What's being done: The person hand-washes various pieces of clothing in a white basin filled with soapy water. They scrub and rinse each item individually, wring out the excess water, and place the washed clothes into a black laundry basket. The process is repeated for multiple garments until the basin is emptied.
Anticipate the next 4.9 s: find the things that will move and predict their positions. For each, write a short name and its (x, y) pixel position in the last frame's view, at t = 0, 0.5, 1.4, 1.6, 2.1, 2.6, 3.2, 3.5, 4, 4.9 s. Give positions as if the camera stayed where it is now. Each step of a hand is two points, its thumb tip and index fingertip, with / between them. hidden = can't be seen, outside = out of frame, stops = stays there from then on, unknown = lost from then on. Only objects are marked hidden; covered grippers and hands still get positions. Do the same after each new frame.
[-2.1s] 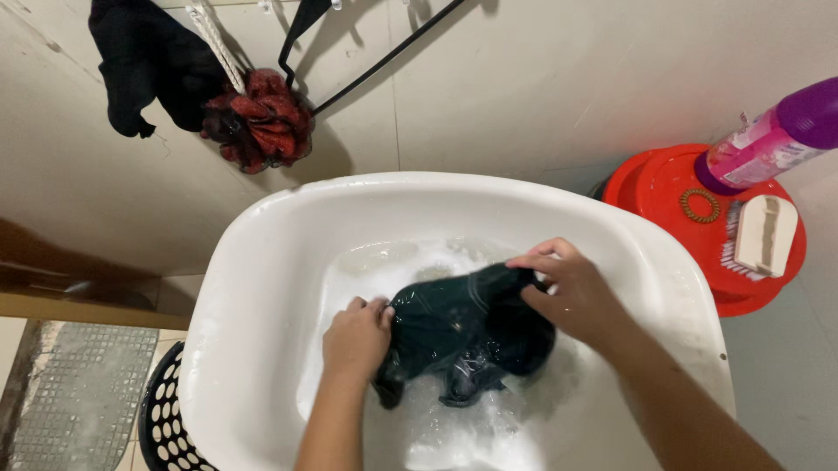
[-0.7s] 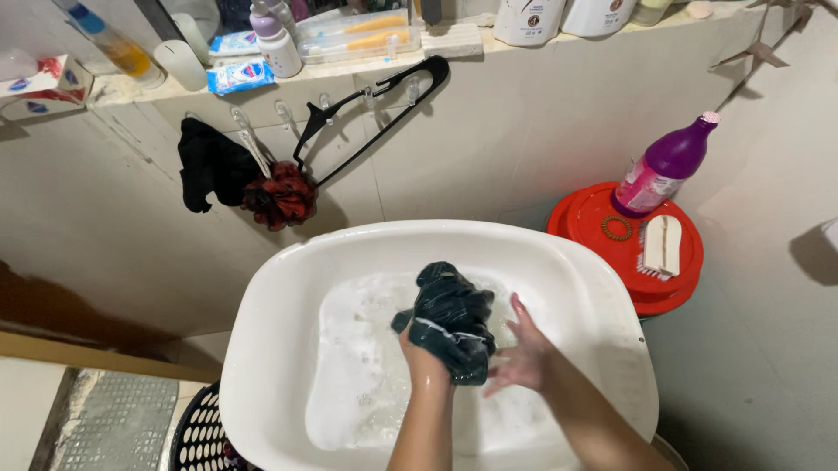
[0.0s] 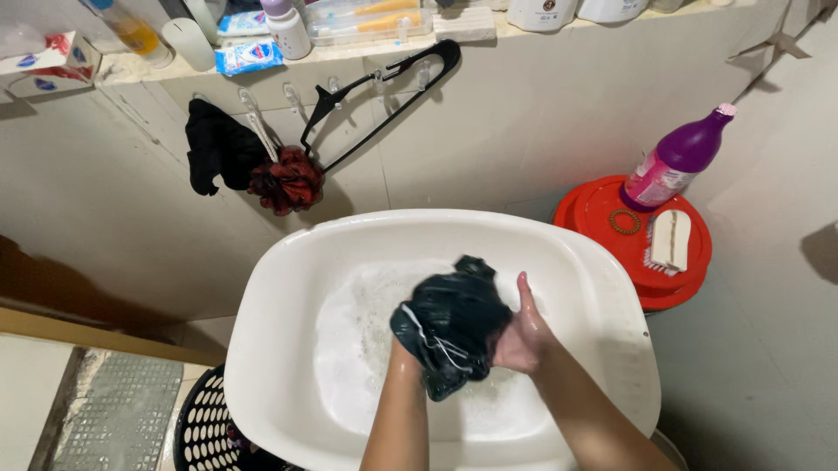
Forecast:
dark teal drawstring shorts: (453, 326) (430, 360) (423, 368) (370, 368) (268, 378) (266, 388) (266, 388) (266, 388) (266, 388) hidden
olive green garment: hidden hidden hidden outside outside outside outside outside outside (426, 296)
left hand: (428, 286)/(440, 282) (459, 309)/(470, 314) (435, 323)/(441, 331) (339, 342)/(350, 339) outside outside outside outside outside (386, 332)/(370, 292)
right hand: (512, 275)/(461, 294) (451, 406)/(458, 377) (433, 441)/(430, 428) (326, 387)/(339, 362) (162, 389)/(179, 363) outside outside outside outside (493, 304)/(499, 275)

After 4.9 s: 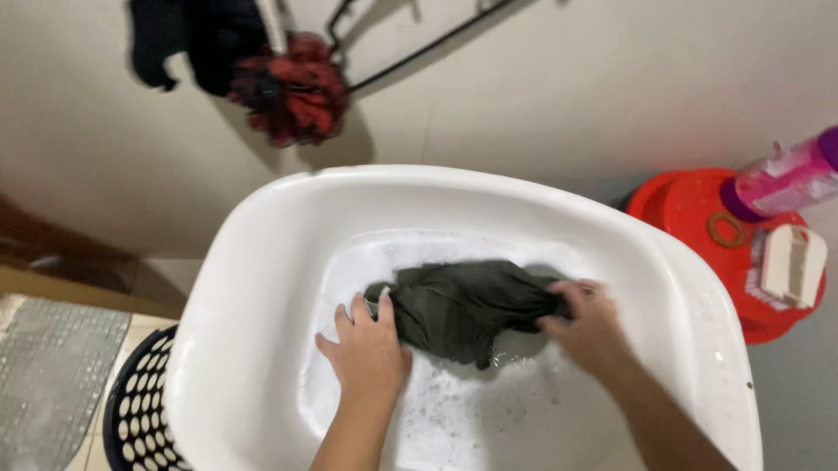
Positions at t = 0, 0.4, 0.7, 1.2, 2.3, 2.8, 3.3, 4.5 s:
olive green garment: (465, 307) (449, 306) (463, 323) (434, 323) (440, 332) (464, 324) (454, 258) (468, 309)
left hand: (402, 350)/(383, 289) (401, 362)/(424, 314) (473, 373)/(449, 355) (454, 350)/(417, 295) (378, 385)/(377, 378) (470, 411)/(371, 336) (473, 256)/(468, 235) (505, 274)/(527, 250)
right hand: (542, 323)/(554, 285) (499, 362)/(475, 314) (518, 343)/(515, 330) (454, 360)/(480, 304) (445, 438)/(451, 368) (557, 325)/(538, 322) (668, 302)/(633, 292) (606, 280)/(551, 273)

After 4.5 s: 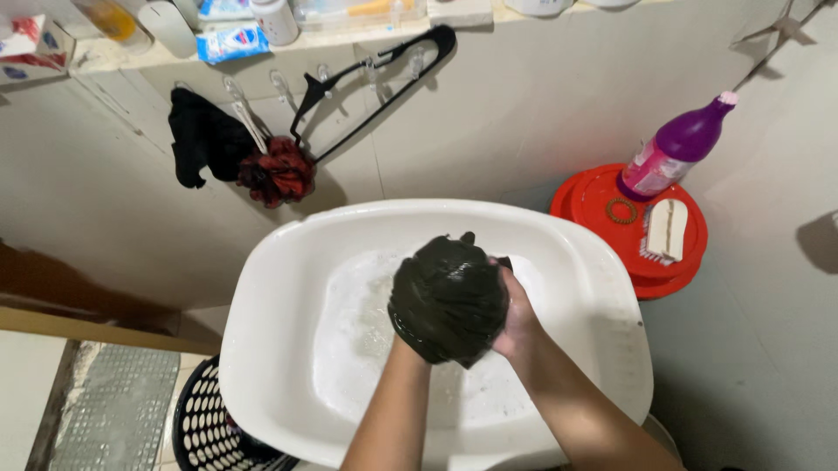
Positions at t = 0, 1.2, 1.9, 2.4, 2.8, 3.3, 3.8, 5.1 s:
olive green garment: (448, 301) (446, 354) (296, 268) (223, 433) stops
left hand: (428, 264)/(443, 247) (459, 307)/(477, 311) outside/(146, 459) outside outside outside (184, 426)/(189, 428) (274, 379)/(279, 377)
right hand: (498, 260)/(466, 260) (430, 426)/(417, 415) (183, 278)/(189, 267) (101, 421)/(138, 373) (151, 441)/(189, 410) (171, 432)/(203, 404) (396, 347)/(413, 350) (617, 374)/(616, 376)

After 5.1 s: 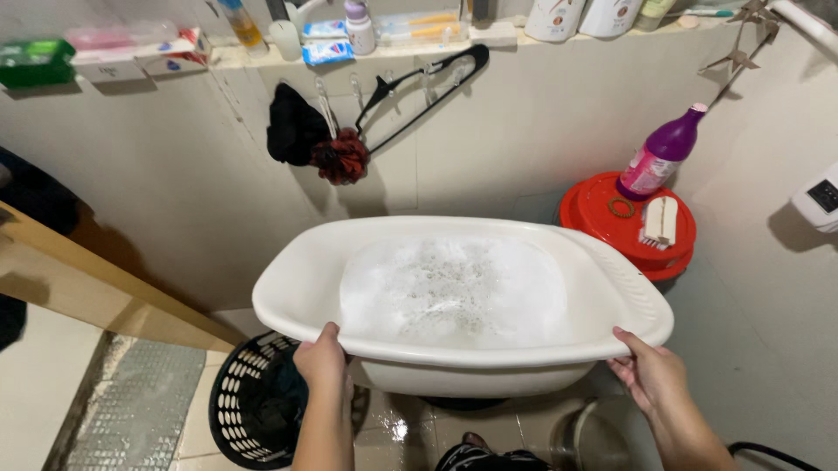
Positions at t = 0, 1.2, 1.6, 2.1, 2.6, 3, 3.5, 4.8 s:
white plastic basin: (461, 304) (447, 371) (451, 369) (450, 364) (452, 356) (453, 357) (455, 338) (493, 302)
left hand: (333, 323)/(335, 326) (328, 305)/(327, 309) (339, 289)/(334, 292) (343, 279)/(337, 284) (347, 267)/(341, 277) (350, 261)/(344, 272) (355, 240)/(345, 252) (389, 213)/(386, 213)
right hand: (619, 332)/(619, 338) (631, 436)/(630, 437) (640, 417)/(644, 416) (639, 404)/(644, 406) (643, 394)/(640, 404) (642, 387)/(641, 414) (584, 383)/(617, 371) (611, 302)/(644, 299)

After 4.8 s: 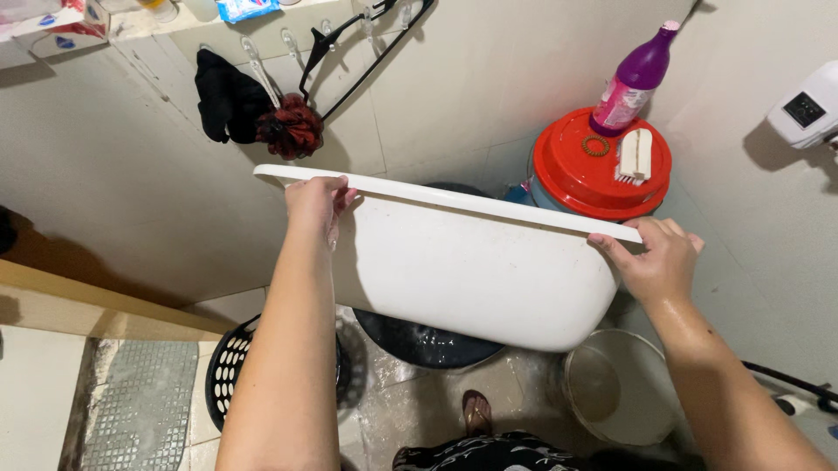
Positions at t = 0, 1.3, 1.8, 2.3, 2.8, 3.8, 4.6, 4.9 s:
white plastic basin: (465, 262) (475, 241) (462, 213) (458, 207) (455, 204) (459, 201) stops
left hand: (340, 178)/(338, 179) (367, 137)/(363, 139) (363, 109)/(362, 115) (368, 97)/(365, 104) (368, 96)/(365, 103) (365, 91)/(363, 96) stops
right hand: (589, 244)/(624, 237) (625, 191)/(656, 196) (610, 142)/(641, 159) (607, 132)/(628, 146) (607, 132)/(631, 149) (599, 114)/(624, 124) (588, 94)/(615, 103) (594, 95)/(618, 103)

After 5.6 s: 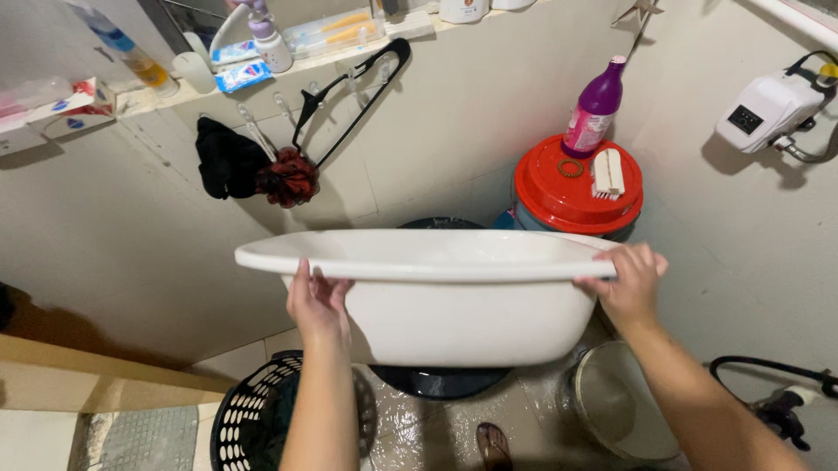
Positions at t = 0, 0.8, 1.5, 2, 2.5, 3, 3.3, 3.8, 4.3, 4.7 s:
left hand: (303, 266)/(312, 265) (349, 410)/(361, 416) outside outside outside outside outside outside outside outside
right hand: (572, 281)/(599, 260) (564, 433)/(582, 401) (525, 391)/(531, 389) (447, 374)/(456, 376) (387, 392)/(400, 394) (289, 442)/(300, 442) outside/(258, 470) outside outside outside

